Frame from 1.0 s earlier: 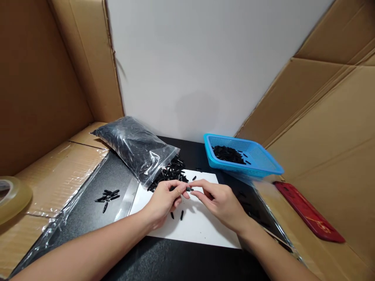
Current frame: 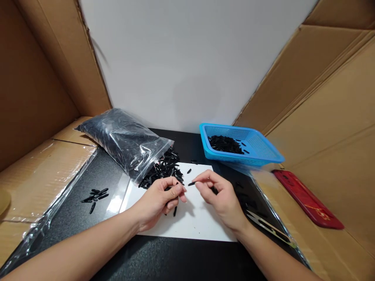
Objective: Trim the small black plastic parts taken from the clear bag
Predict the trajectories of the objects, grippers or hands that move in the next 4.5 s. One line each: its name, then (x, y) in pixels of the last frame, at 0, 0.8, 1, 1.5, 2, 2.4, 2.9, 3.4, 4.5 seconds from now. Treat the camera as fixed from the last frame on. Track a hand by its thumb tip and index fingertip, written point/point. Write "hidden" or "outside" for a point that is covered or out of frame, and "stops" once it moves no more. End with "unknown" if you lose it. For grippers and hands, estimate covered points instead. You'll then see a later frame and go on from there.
handful of black plastic parts: (169, 190) (169, 189) (168, 188) (168, 188) (168, 189) (168, 196) (170, 195) (166, 197) (169, 192)
bunch of small black plastic parts: (214, 190) (209, 191) (209, 191) (208, 188) (207, 197) (209, 189) (210, 190) (211, 188) (211, 186)
left hand: (188, 181)/(182, 192) (190, 186)/(179, 188) (188, 184)/(179, 185) (187, 180)/(179, 186) (188, 182)/(178, 188) (183, 179)/(184, 185) (181, 175)/(182, 181) (184, 179)/(180, 182) (187, 191)/(186, 186)
right hand: (196, 182)/(195, 186) (190, 185)/(183, 184) (189, 185)/(184, 184) (189, 182)/(187, 187) (194, 179)/(198, 188) (190, 184)/(184, 184) (190, 182)/(187, 186) (192, 180)/(193, 188) (193, 179)/(194, 189)

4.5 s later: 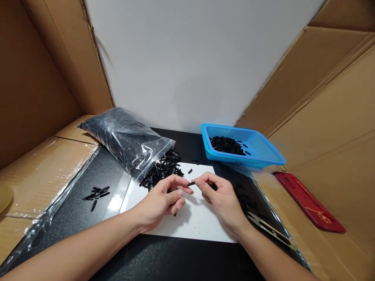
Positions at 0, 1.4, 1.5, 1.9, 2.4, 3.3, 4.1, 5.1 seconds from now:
handful of black plastic parts: (171, 191) (174, 191) (174, 193) (173, 191) (176, 185) (171, 187) (175, 195) (172, 191)
bunch of small black plastic parts: (213, 187) (210, 187) (211, 186) (211, 186) (209, 192) (203, 192) (212, 188) (209, 191)
left hand: (189, 190)/(187, 185) (183, 199)/(191, 179) (187, 198)/(192, 182) (192, 187)/(186, 186) (189, 186)/(189, 178) (191, 184)/(191, 182) (192, 189)/(192, 178) (195, 191)/(185, 190)
right hand: (194, 179)/(195, 188) (192, 181)/(186, 181) (193, 179)/(187, 180) (195, 178)/(193, 184) (201, 178)/(205, 188) (199, 177)/(194, 186) (195, 181)/(193, 185) (192, 187)/(187, 186)

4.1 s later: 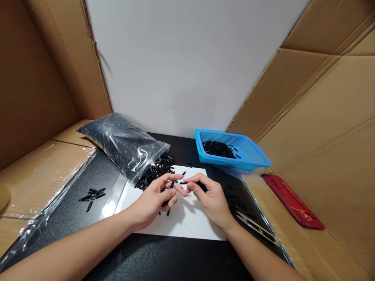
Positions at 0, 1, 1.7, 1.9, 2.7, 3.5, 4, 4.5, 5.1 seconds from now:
handful of black plastic parts: (167, 194) (165, 190) (165, 199) (167, 195) (165, 197) (164, 195) (162, 187) (161, 200) (166, 195)
bunch of small black plastic parts: (201, 187) (199, 191) (202, 187) (202, 186) (196, 189) (202, 186) (198, 195) (201, 188) (202, 187)
left hand: (182, 188)/(183, 179) (185, 190)/(177, 189) (177, 194)/(179, 186) (182, 191)/(181, 185) (176, 177)/(183, 183) (178, 178)/(181, 184) (180, 180)/(172, 188) (177, 191)/(181, 183) (181, 181)/(176, 189)
right hand: (186, 181)/(184, 185) (183, 186)/(178, 186) (186, 179)/(189, 188) (187, 179)/(190, 186) (180, 184)/(177, 184) (186, 178)/(190, 187) (188, 179)/(190, 187) (185, 182)/(186, 188) (187, 177)/(193, 192)

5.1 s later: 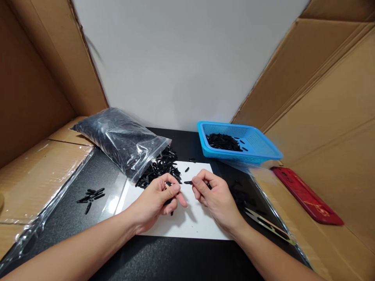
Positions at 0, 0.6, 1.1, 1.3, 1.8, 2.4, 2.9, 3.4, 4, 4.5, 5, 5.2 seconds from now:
handful of black plastic parts: (168, 196) (166, 187) (166, 193) (166, 193) (167, 198) (167, 198) (167, 190) (165, 200) (167, 198) (158, 186) (159, 189) (156, 191)
bunch of small black plastic parts: (208, 186) (204, 188) (202, 188) (202, 188) (204, 187) (207, 192) (201, 196) (202, 194) (205, 195) (228, 134) (228, 144) hidden
small black plastic part: hidden hidden hidden hidden hidden hidden (192, 222) (192, 222) (192, 222) (192, 222) (193, 223) (189, 212)
left hand: (184, 179)/(178, 188) (186, 183)/(182, 185) (184, 180)/(180, 193) (185, 180)/(179, 193) (178, 178)/(177, 183) (182, 179)/(183, 172) (183, 179)/(181, 175) (179, 176)/(181, 181) (179, 188)/(179, 184) (169, 172)/(163, 185) (176, 179)/(176, 178) (175, 176)/(169, 179)
right hand: (191, 175)/(198, 191) (191, 177)/(191, 183) (186, 183)/(183, 182) (186, 185)/(182, 182) (189, 181)/(189, 183) (198, 174)/(202, 185) (192, 174)/(185, 180) (186, 179)/(192, 189) (188, 175)/(198, 187) (218, 124)/(222, 130) (195, 226)/(192, 226) (193, 209)/(193, 213)

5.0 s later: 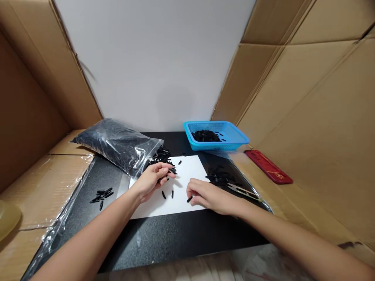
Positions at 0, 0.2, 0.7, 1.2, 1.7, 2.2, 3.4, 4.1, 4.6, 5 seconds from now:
handful of black plastic parts: (161, 179) (158, 179) (157, 167) (157, 170) (156, 174) (157, 175) (163, 178) stops
small black plastic part: (190, 199) (185, 191) (174, 162) (174, 164) hidden hidden hidden hidden hidden hidden
left hand: (172, 168)/(172, 168) (171, 165)/(167, 169) (171, 159)/(167, 161) (167, 162)/(165, 165) (169, 166)/(166, 170) (169, 166)/(168, 171) (174, 170)/(171, 173) (178, 172)/(177, 178) stops
right hand: (192, 203)/(190, 202) (188, 190)/(188, 192) (173, 162)/(174, 160) (175, 165)/(178, 162) (179, 164)/(180, 174) (181, 169)/(173, 167) (177, 162)/(183, 171) (175, 175)/(184, 177) stops

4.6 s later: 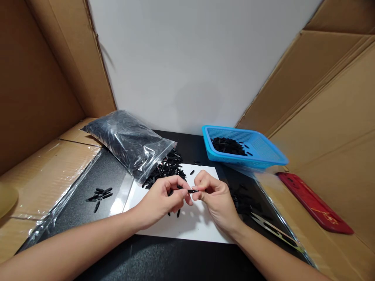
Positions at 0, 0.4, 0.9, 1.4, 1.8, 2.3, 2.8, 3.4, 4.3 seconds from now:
handful of black plastic parts: (171, 192) (172, 190) (172, 190) (169, 199) (171, 192) (169, 182) (171, 189) (168, 186) (172, 187)
left hand: (195, 189)/(190, 194) (193, 189)/(189, 195) (182, 185)/(187, 186) (180, 195)/(191, 184) (188, 183)/(188, 186) (180, 174)/(181, 174) (180, 185)/(180, 186) (185, 175)/(182, 182) (184, 192)/(185, 175)
right hand: (189, 192)/(199, 200) (189, 191)/(199, 199) (195, 178)/(194, 180) (187, 185)/(182, 183) (191, 180)/(190, 184) (179, 190)/(178, 189) (188, 185)/(186, 186) (197, 175)/(198, 183) (191, 182)/(190, 183)

